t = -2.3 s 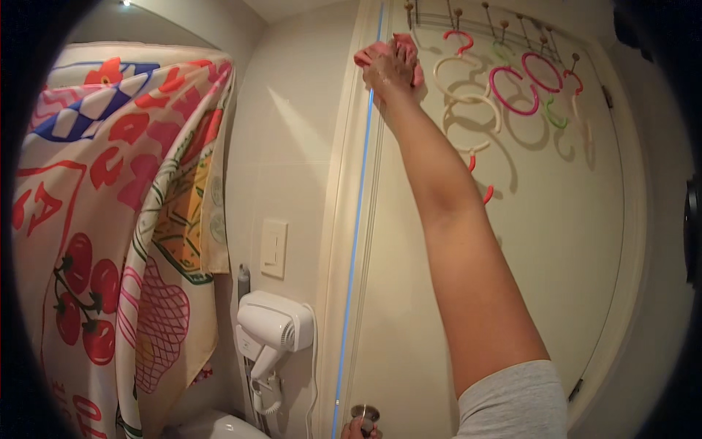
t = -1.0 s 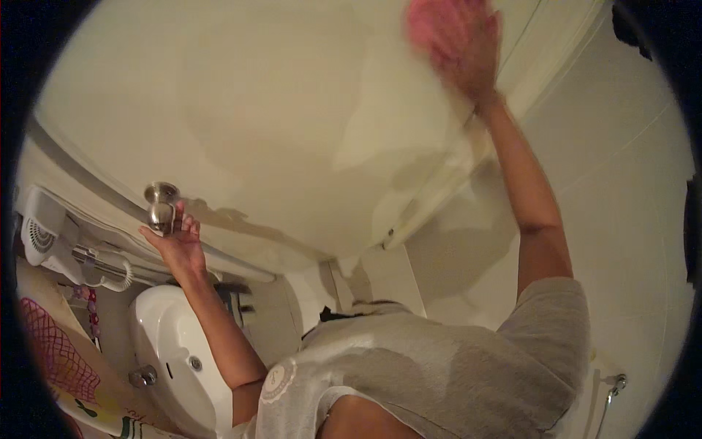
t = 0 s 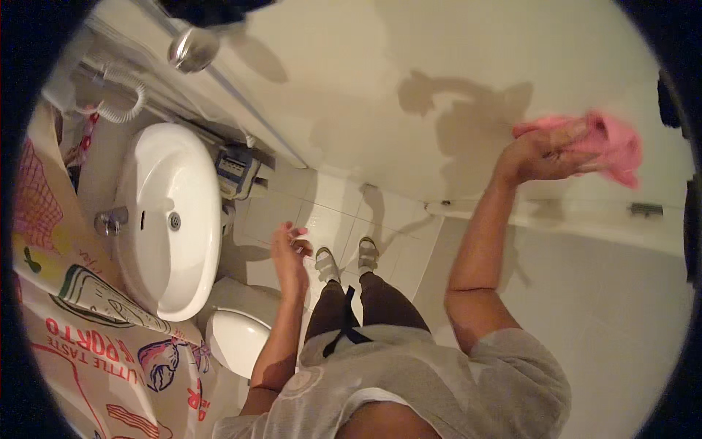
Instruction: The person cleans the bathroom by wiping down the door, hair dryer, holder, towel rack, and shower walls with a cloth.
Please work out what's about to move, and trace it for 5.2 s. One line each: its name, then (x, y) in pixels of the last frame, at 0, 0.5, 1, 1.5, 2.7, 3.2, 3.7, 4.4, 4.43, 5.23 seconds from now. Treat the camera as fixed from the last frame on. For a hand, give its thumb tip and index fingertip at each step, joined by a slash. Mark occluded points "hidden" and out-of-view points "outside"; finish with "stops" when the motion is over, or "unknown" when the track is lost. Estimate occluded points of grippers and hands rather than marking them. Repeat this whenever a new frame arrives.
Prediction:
pink cleaning cloth: (592, 143) (321, 154) (385, 188) (372, 137) hidden hidden hidden hidden hidden hidden
left hand: (283, 227)/(292, 224) (339, 261)/(337, 260) (354, 265)/(352, 265) (349, 243)/(344, 238) unknown
right hand: (565, 123)/(579, 127) (332, 161)/(314, 158) (378, 192)/(377, 190) (376, 156)/(356, 135) unknown

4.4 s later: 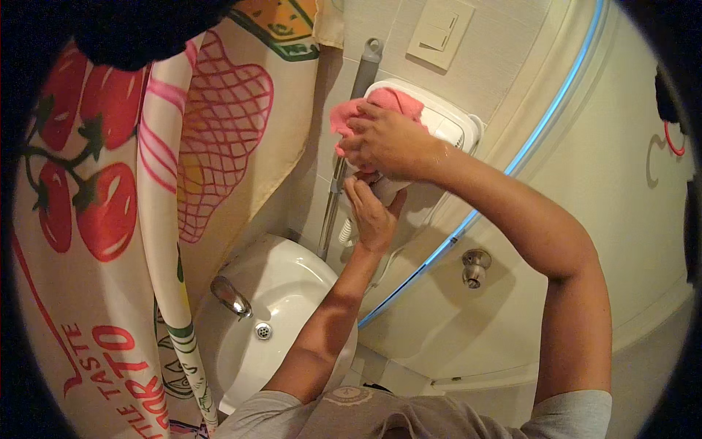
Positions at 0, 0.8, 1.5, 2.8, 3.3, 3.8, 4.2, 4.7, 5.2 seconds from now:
pink cleaning cloth: (375, 112) (461, 219) (385, 232) (437, 110) (395, 228) (368, 206) (407, 177) (447, 104) (537, 206)
white hair dryer: (391, 165) (387, 129) (302, 181) (276, 188) (194, 202) (224, 192) (248, 173) (378, 119) (411, 133)
left hand: (405, 187)/(376, 173) (402, 201)/(387, 174) (354, 244)/(338, 216) (331, 234)/(297, 219) (272, 258)/(238, 240) (304, 254)/(267, 233) (296, 231)/(265, 208) (397, 175)/(383, 168) (419, 183)/(400, 161)
right hand: (377, 156)/(364, 152) (448, 235)/(465, 208) (372, 248)/(370, 228) (447, 127)/(432, 104) (391, 243)/(385, 225) (354, 218)/(351, 202) (411, 197)/(398, 172) (453, 136)/(441, 99) (537, 221)/(548, 192)

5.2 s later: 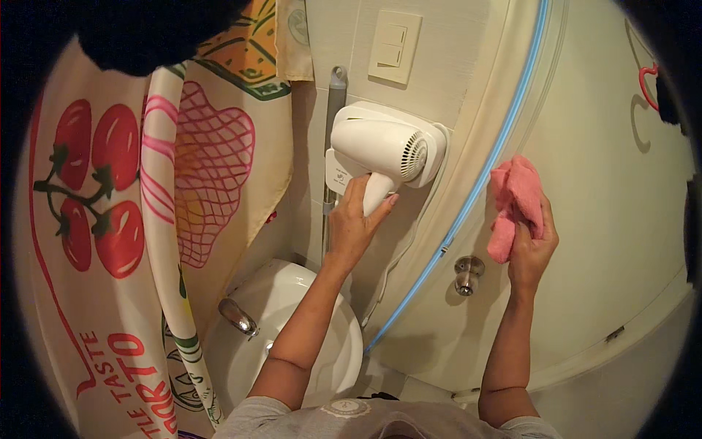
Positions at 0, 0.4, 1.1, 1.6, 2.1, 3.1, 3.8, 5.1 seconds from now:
pink cleaning cloth: (516, 202) (514, 221) (412, 221) (413, 199) (434, 55) (405, 76) (420, 283) (503, 354)
white hair dryer: (380, 151) (379, 153) (382, 154) (384, 150) (379, 132) stops
cream door with metal knob: (581, 214) (581, 214) (581, 214) (581, 214) (581, 214) (581, 214) (581, 214) (562, 302)
left hand: (393, 198)/(372, 179) (393, 199)/(362, 188) (386, 209)/(367, 183) (385, 198)/(375, 133) (396, 205)/(362, 138) (392, 235)/(332, 158) (338, 256)/(323, 240) (463, 270)/(461, 256)
right hand: (518, 218)/(525, 186) (518, 237)/(526, 207) (417, 215)/(431, 195) (406, 192)/(439, 166) (440, 79)/(426, 44) (404, 47)/(391, 48) (424, 296)/(416, 284) (507, 349)/(504, 353)

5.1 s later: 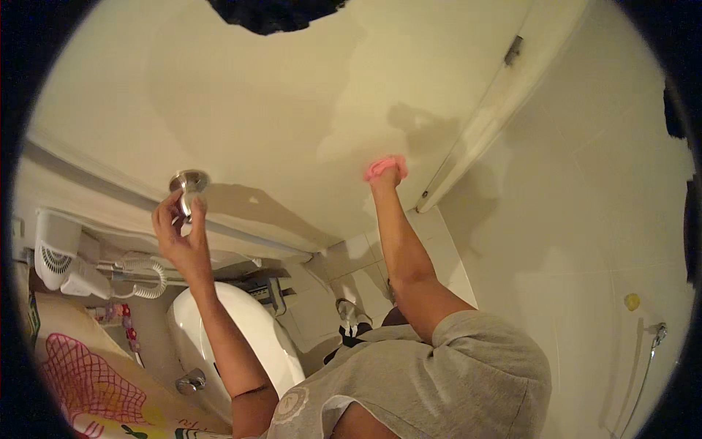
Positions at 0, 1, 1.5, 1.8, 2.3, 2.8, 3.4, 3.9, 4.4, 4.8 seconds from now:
pink cleaning cloth: (385, 168) (372, 134) (335, 152) (225, 56) (217, 148) (181, 143) (407, 57) (436, 49) (682, 205) hidden
cream door with metal knob: (296, 110) (291, 107) (255, 99) (208, 89) (158, 43) (95, 35) outside (518, 20) (586, 98) (568, 82)
left hand: (191, 204)/(177, 197) (161, 235)/(150, 232) (205, 195)/(188, 193) (201, 206)/(181, 211) (225, 209)/(199, 213) (212, 258)/(147, 272) (250, 301)/(207, 293) (463, 371)/(387, 355) (525, 303)/(554, 291) (561, 249)/(585, 239)
right hand: (384, 160)/(385, 166) (362, 141)/(361, 140) (332, 144)/(339, 133) (214, 92)/(209, 63) (233, 165)/(224, 162) (208, 140)/(174, 147) (400, 40)/(401, 44) (443, 40)/(428, 29) unknown

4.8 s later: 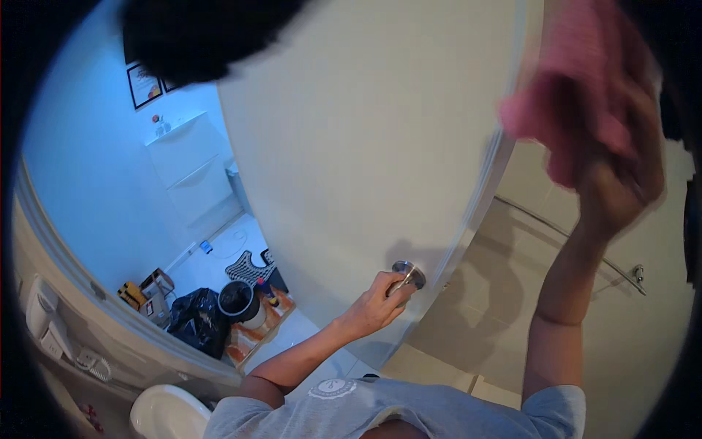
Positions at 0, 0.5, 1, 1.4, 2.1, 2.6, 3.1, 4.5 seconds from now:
pink cleaning cloth: (576, 93) (399, 197) outside (273, 57) (256, 86) (450, 23) (454, 132) (382, 153)
cream door with metal knob: (362, 165) (408, 101) (435, 72) (450, 43) (375, 255) stops
left hand: (402, 307)/(414, 288) (430, 291)/(445, 282) (411, 299)/(431, 277) (336, 181)/(317, 146) (339, 185)/(324, 151) (352, 211)/(354, 182) (382, 209)/(385, 179) (362, 160)/(326, 130)
right hand: (578, 124)/(583, 72) (409, 213)/(394, 196) outside (285, 67)/(266, 61) (262, 100)/(254, 93) (448, 10)/outside (426, 165)/(423, 147) (385, 226)/(377, 211)

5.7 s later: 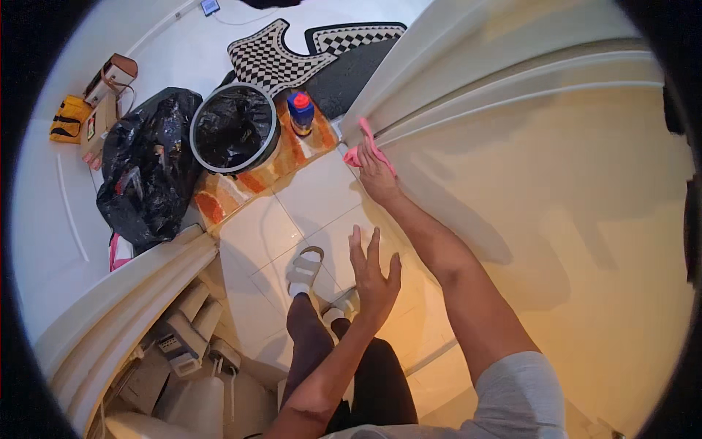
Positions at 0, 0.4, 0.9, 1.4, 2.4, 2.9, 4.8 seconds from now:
pink cleaning cloth: (367, 148) (395, 200) (630, 379) (453, 294) (578, 389) (607, 430) hidden
cream door with metal knob: (570, 241) (570, 241) (570, 241) (570, 241) (570, 241) (685, 203) hidden
left hand: (397, 256)/(379, 229) (383, 267)/(382, 247) (527, 319)/(558, 291) (502, 292)/(542, 275) unknown
right hand: (366, 176)/(364, 155) (392, 215)/(384, 199) (602, 359)/(617, 359) (467, 303)/(471, 299) (583, 393)/(580, 400) (607, 431)/(611, 430) unknown

